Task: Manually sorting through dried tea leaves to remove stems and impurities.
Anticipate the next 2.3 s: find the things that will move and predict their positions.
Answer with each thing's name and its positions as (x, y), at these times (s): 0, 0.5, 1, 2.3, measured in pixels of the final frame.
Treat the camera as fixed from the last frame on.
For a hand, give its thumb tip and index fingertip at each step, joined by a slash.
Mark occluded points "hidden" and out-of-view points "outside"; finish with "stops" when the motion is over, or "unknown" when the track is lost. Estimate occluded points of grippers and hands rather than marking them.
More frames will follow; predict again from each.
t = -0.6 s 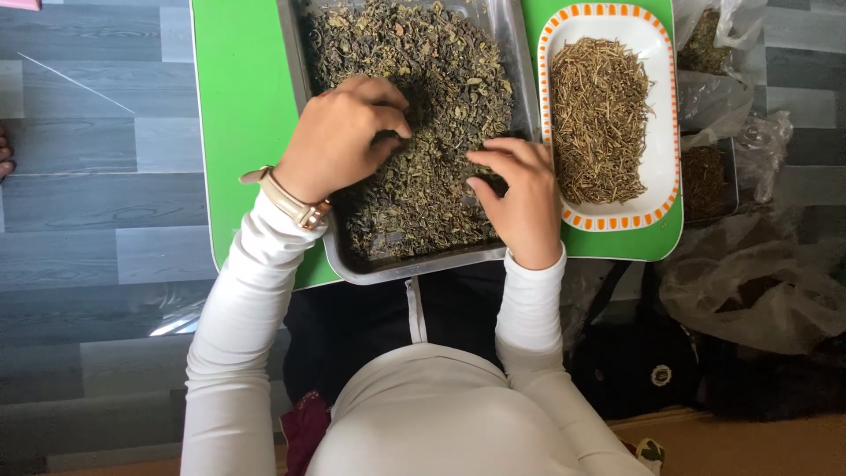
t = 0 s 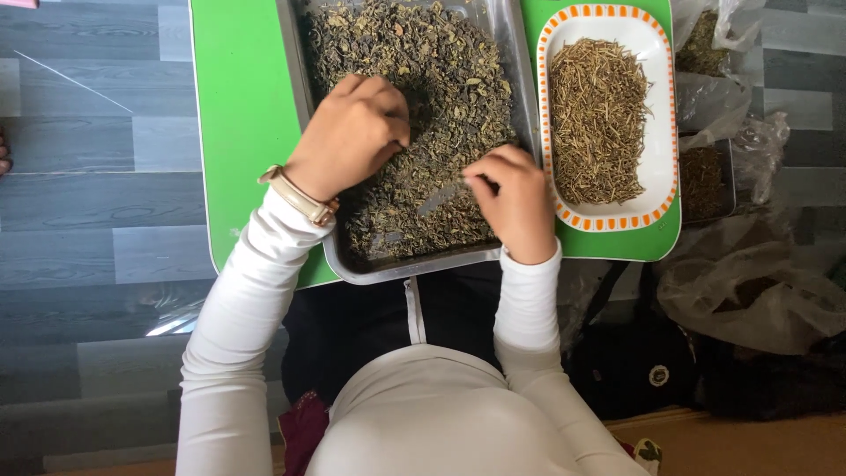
left hand: (403, 140)/(407, 146) (402, 141)/(421, 155) (418, 182)/(417, 173) (427, 168)/(418, 164)
right hand: (466, 176)/(467, 174) (477, 168)/(471, 162) (476, 197)/(472, 194) (435, 180)/(435, 173)

